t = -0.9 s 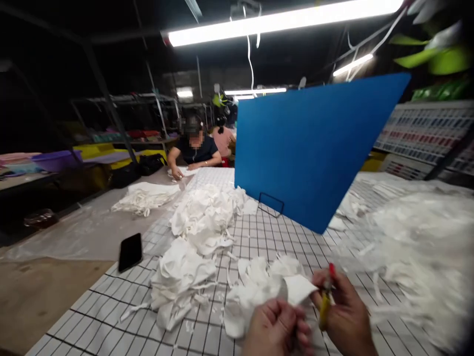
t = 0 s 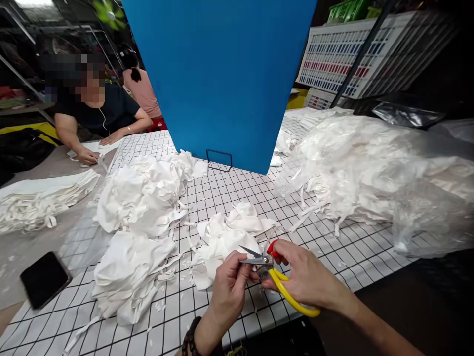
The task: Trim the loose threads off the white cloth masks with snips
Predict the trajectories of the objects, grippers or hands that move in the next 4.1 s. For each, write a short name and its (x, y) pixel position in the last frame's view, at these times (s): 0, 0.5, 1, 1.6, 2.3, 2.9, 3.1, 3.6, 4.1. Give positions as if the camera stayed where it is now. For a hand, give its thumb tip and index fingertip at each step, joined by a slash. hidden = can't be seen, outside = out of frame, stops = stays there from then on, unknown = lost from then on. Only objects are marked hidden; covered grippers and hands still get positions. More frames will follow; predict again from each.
red and yellow scissors: (278, 274) (280, 279) (290, 275) (285, 252) (294, 211) (306, 207) (274, 240) (253, 232) (299, 239)
white cloth mask: (233, 251) (234, 252) (233, 252) (244, 258) (245, 238) (272, 254) (262, 259) (279, 249) (269, 262)
left hand: (252, 263)/(256, 266) (253, 265)/(258, 274) (254, 266)/(262, 270) (246, 259)/(257, 251) (213, 220)/(216, 213) (244, 264)/(242, 270) (244, 267)/(237, 265) (244, 265)/(260, 274) (249, 257)/(254, 256)
right hand: (269, 278)/(278, 266) (272, 279)/(285, 275) (274, 278)/(289, 278) (263, 269)/(266, 252) (276, 215)/(284, 211) (292, 212)/(299, 205) (264, 245)/(267, 233) (238, 243)/(246, 237) (280, 238)/(286, 239)

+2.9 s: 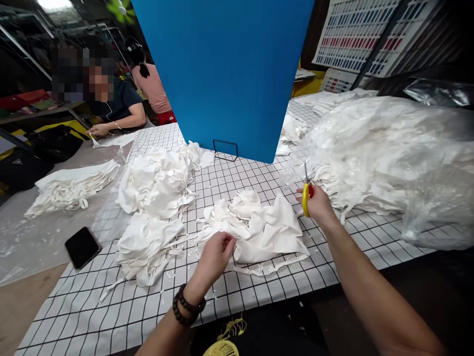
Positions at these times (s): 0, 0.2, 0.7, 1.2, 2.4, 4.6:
red and yellow scissors: (307, 193) (272, 223) (251, 215) (293, 220) (255, 246) (267, 241)
white cloth mask: (268, 235) (259, 239) (273, 230) (262, 241) (264, 233) hidden
left hand: (241, 242)/(240, 248) (242, 245)/(237, 244) (242, 243)/(257, 253) (247, 237)/(252, 236) (237, 249)/(243, 254) unknown
right hand: (292, 198)/(300, 192) (262, 227)/(266, 217) (237, 224)/(245, 220) (274, 218)/(281, 220) (245, 249)/(249, 241) (257, 241)/(260, 234)

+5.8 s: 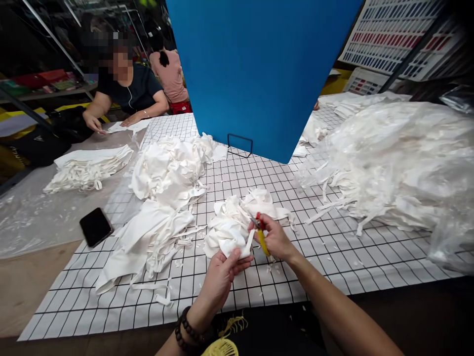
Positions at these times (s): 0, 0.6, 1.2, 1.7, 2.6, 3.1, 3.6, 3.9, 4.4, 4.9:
red and yellow scissors: (260, 234) (283, 277) (261, 249) (253, 247) (268, 266) (270, 269) (267, 270) (273, 234) (225, 224) (278, 258)
white cloth mask: (228, 235) (231, 236) (224, 237) (224, 230) (224, 235) (224, 235) (223, 235) (225, 237) (200, 242) (223, 239)
left hand: (242, 247)/(242, 242) (261, 245)/(266, 246) (249, 255)/(253, 262) (237, 246)/(243, 251) (241, 251)/(244, 260) (242, 252)/(246, 266) (240, 252)/(244, 263) (221, 255)/(229, 266) (161, 259)/(168, 270) (194, 243)/(195, 247)
right hand: (252, 236)/(253, 229) (282, 273)/(281, 270) (248, 255)/(249, 245) (242, 244)/(247, 239) (258, 271)/(269, 261) (259, 270)/(274, 268) (256, 273)/(274, 269) (259, 240)/(264, 231) (222, 232)/(220, 223) (275, 257)/(273, 253)

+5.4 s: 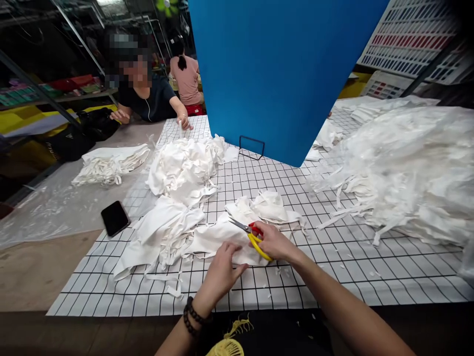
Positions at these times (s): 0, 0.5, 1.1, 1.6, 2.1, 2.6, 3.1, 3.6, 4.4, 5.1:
red and yellow scissors: (254, 238) (302, 251) (327, 210) (298, 246) (345, 199) (315, 216) (315, 250) (303, 256) (303, 261) (291, 255)
white cloth mask: (226, 240) (252, 253) (275, 250) (280, 259) (320, 240) (302, 236) (288, 235) (282, 240) (281, 239) (268, 238)
left hand: (245, 262)/(244, 251) (252, 270)/(248, 274) (236, 234)/(230, 233) (262, 240)/(265, 236) (305, 215)/(299, 227) (284, 215)/(287, 223) (277, 224)/(281, 235) (274, 231)/(278, 244) (277, 235)/(279, 247) (247, 225)/(249, 237)
right hand: (251, 245)/(254, 237) (283, 248)/(292, 247) (313, 217)/(322, 212) (281, 255)/(288, 246) (321, 209)/(331, 205) (294, 219)/(292, 206) (296, 256)/(310, 243) (290, 259)/(304, 248) (287, 260)/(306, 261) (276, 265)/(288, 255)

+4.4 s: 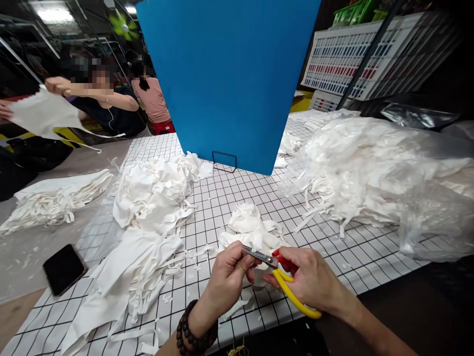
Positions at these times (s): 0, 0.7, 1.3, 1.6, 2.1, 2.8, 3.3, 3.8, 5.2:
red and yellow scissors: (282, 276) (270, 273) (269, 281) (268, 280) (270, 277) (257, 251) (277, 281) (293, 224) (285, 214)
white cloth mask: (256, 262) (240, 266) (246, 263) (247, 265) (246, 263) (145, 249) stops
white cloth mask: hidden (251, 228) (251, 228) (251, 228) (251, 228) (251, 228) (251, 256) (273, 250) (274, 236)
left hand: (254, 255)/(257, 267) (222, 252)/(226, 265) (237, 256)/(238, 270) (240, 258)/(240, 272) (237, 255)/(238, 269) (162, 239)/(159, 238) (234, 245)/(233, 245) (207, 244)/(203, 243) (272, 260)/(272, 272)
right hand: (268, 278)/(286, 274) (256, 290)/(267, 274) (252, 302)/(267, 280) (248, 299)/(266, 279) (252, 286)/(271, 278) (258, 252)/(255, 244) (281, 279)/(278, 282) (293, 227)/(291, 224) (282, 218)/(285, 210)

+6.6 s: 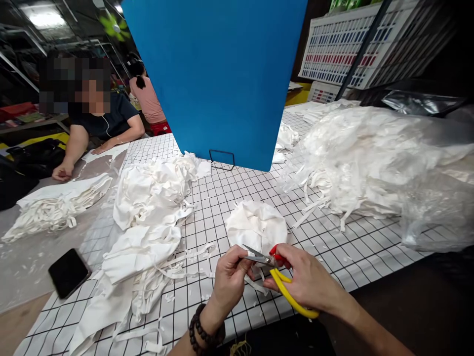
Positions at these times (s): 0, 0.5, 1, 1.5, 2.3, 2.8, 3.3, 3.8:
red and yellow scissors: (279, 274) (279, 278) (279, 279) (289, 248) (277, 242) (268, 193) (291, 223) (283, 267)
white cloth mask: (258, 231) (255, 232) (255, 233) (253, 242) (250, 257) (274, 241) (266, 263) (263, 271)
left hand: (251, 257)/(254, 265) (251, 260)/(255, 267) (252, 263)/(255, 271) (244, 275)/(245, 285) (259, 244)/(259, 252) (295, 279)/(301, 295) (251, 244)/(255, 248) (255, 252)/(260, 262)
right hand: (270, 280)/(278, 268) (266, 282)/(279, 273) (268, 281)/(282, 276) (273, 252)/(278, 246) (265, 241)/(264, 228) (260, 200)/(257, 190) (274, 233)/(281, 227) (274, 274)/(286, 261)

